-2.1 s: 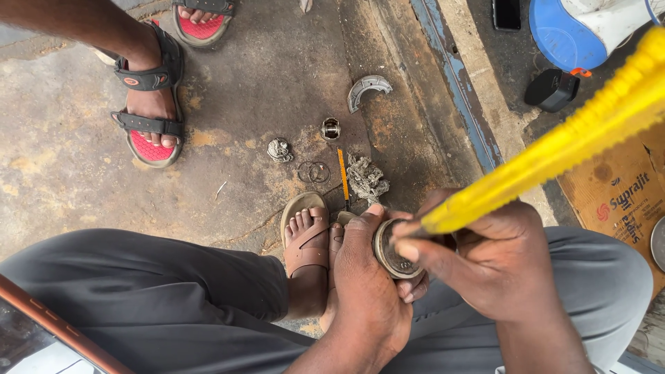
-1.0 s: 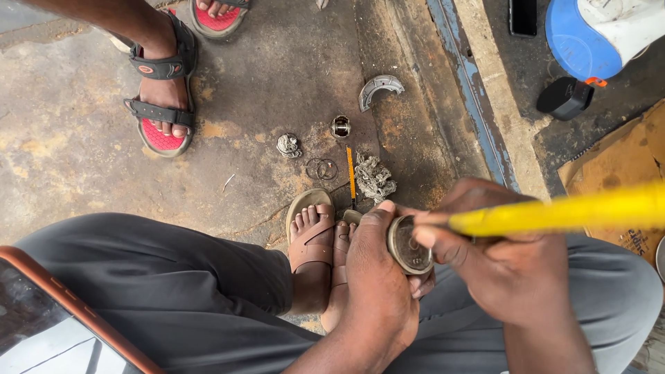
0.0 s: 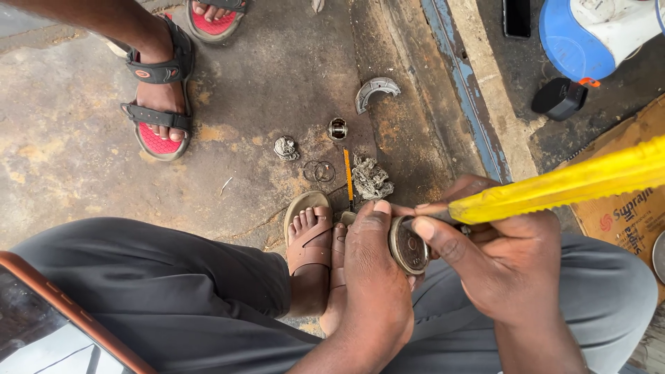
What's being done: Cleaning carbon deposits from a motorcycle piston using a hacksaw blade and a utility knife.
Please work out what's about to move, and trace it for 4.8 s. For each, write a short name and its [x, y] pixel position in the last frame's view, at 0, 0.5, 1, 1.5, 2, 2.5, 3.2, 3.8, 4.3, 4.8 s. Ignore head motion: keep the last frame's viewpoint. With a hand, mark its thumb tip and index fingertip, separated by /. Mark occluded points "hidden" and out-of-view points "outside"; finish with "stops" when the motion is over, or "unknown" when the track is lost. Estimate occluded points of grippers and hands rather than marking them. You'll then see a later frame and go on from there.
yellow utility knife: [556, 186] [552, 214] [557, 265] [552, 298] [562, 312] [564, 319] [571, 297] [550, 127] [521, 127] [561, 170]
left hand: [376, 211]/[409, 218] [372, 209]/[410, 220] [373, 208]/[407, 220] [372, 209]/[404, 219] [379, 212]/[413, 222] [382, 209]/[418, 221] [382, 206]/[415, 218] [388, 209]/[417, 221] [373, 207]/[406, 217] [388, 195]/[395, 192]
right hand: [420, 230]/[424, 217] [422, 244]/[421, 223] [426, 271]/[428, 260] [436, 278]/[429, 265] [452, 292]/[428, 274] [465, 301]/[438, 280] [451, 283]/[447, 269] [446, 241]/[446, 218] [442, 239]/[439, 222] [450, 229]/[456, 215]

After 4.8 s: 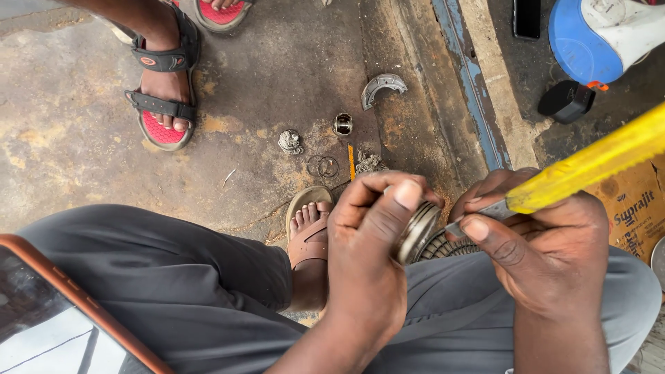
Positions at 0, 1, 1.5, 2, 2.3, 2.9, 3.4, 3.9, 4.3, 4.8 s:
metal piston with carbon deposits: [417, 233] [381, 245] [391, 244] [376, 245] [373, 240] [379, 242] [369, 240] [373, 244] [369, 231] [370, 235]
yellow utility knife: [582, 169] [544, 249] [553, 246] [546, 244] [545, 261] [545, 247] [554, 278] [474, 238] [456, 284] hidden
left hand: [405, 189]/[410, 187] [362, 207]/[398, 209] [370, 201]/[387, 181] [350, 216]/[380, 219] [342, 212]/[370, 213] [350, 215]/[370, 216] [335, 214]/[360, 211] [340, 219]/[363, 215] [327, 200]/[354, 195] [308, 197]/[356, 199]
right hand: [464, 226]/[471, 212] [428, 268]/[438, 250] [432, 252]/[439, 236] [423, 258]/[428, 246] [424, 260]/[429, 253] [425, 257]/[430, 254] [444, 242]/[452, 221] [540, 236]/[532, 218] [410, 256]/[415, 238] [411, 242]/[421, 226]

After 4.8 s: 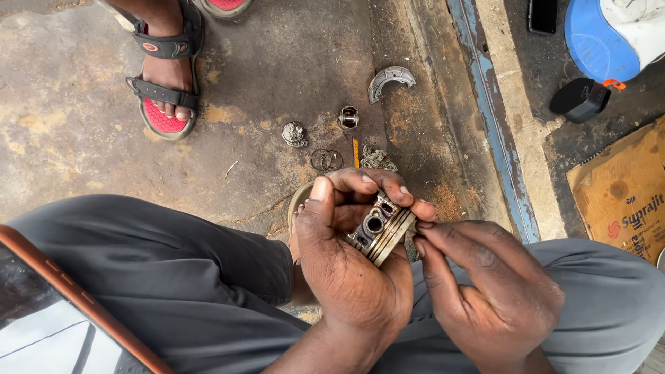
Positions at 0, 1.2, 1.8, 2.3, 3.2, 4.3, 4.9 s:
left hand: [316, 186]/[366, 189] [299, 186]/[372, 193] [299, 185]/[378, 193] stops
right hand: [421, 236]/[433, 220] [413, 243]/[427, 232] [410, 241]/[426, 235] [406, 245]/[422, 241] [410, 248]/[422, 239] [413, 248]/[424, 236] [414, 253]/[423, 241]

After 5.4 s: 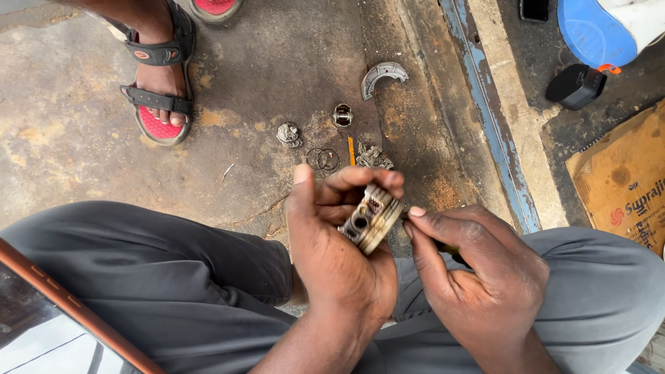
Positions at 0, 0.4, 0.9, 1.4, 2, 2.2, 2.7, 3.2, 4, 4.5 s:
metal piston with carbon deposits: [371, 219] [368, 216] [368, 216] [370, 219] [382, 204] [389, 208] [388, 193] stops
left hand: [297, 173]/[362, 180] [316, 167]/[354, 173] [306, 176]/[356, 173] [301, 174]/[360, 175] [352, 163]/[374, 159] [384, 173]/[380, 152] [390, 177]/[385, 144] [366, 168]/[375, 141] [388, 167]/[392, 160] [381, 166]/[387, 161]
right hand: [411, 224]/[423, 213] [400, 227]/[411, 219] [401, 231]/[410, 222] [397, 237]/[408, 227] [402, 234]/[413, 221] [409, 226]/[420, 209] [419, 213]/[429, 202] [408, 215]/[418, 210] [407, 216]/[416, 211] [404, 219]/[414, 212]

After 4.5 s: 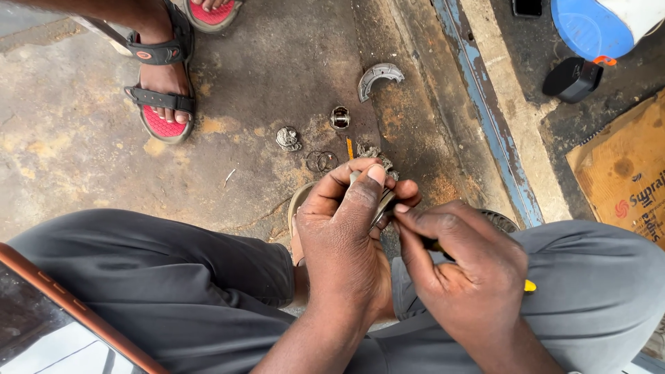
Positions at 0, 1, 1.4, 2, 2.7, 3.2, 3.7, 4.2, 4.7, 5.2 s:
left hand: [371, 172]/[378, 167] [362, 170]/[372, 164] [355, 173]/[370, 161] [355, 174]/[380, 163] [343, 167]/[375, 170] [345, 172]/[373, 175] [348, 176]/[378, 176] [351, 172]/[378, 168] [368, 169]/[393, 151] [365, 182]/[370, 164]
right hand: [395, 223]/[405, 216] [396, 226]/[403, 217] [394, 229]/[404, 220] [408, 216]/[415, 207] [401, 221]/[408, 214] [395, 228]/[402, 216] [396, 230]/[401, 216] [408, 220]/[413, 202] [411, 224]/[416, 205] [405, 227]/[410, 213]

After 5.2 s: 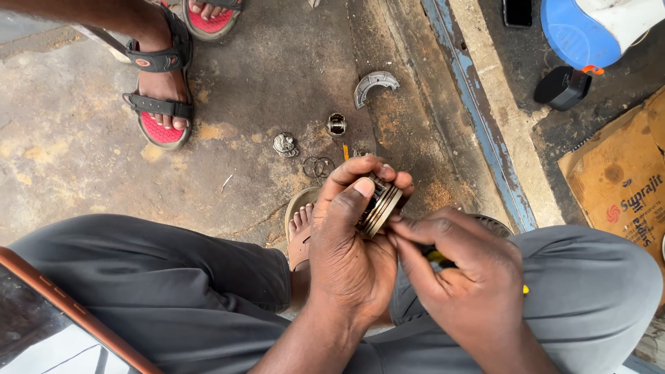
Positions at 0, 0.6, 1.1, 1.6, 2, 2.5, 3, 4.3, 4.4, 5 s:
metal piston with carbon deposits: [378, 207] [379, 208] [380, 206] [376, 208] [389, 207] [381, 201] [377, 205] [369, 211] [368, 215] [364, 214]
left hand: [362, 185]/[367, 167] [364, 186]/[367, 171] [367, 183]/[367, 172] [359, 185]/[358, 172] [384, 182]/[375, 159] [378, 189]/[378, 155] [374, 191]/[367, 164] [351, 179]/[354, 162] [347, 186]/[351, 165] [339, 198]/[357, 181]
right hand: [402, 230]/[407, 216] [395, 233]/[404, 224] [394, 233]/[404, 225] [396, 238]/[403, 227] [401, 225]/[407, 213] [403, 221]/[411, 216] [403, 227]/[410, 221] [396, 228]/[402, 221] [399, 230]/[406, 222] [388, 244]/[390, 226]

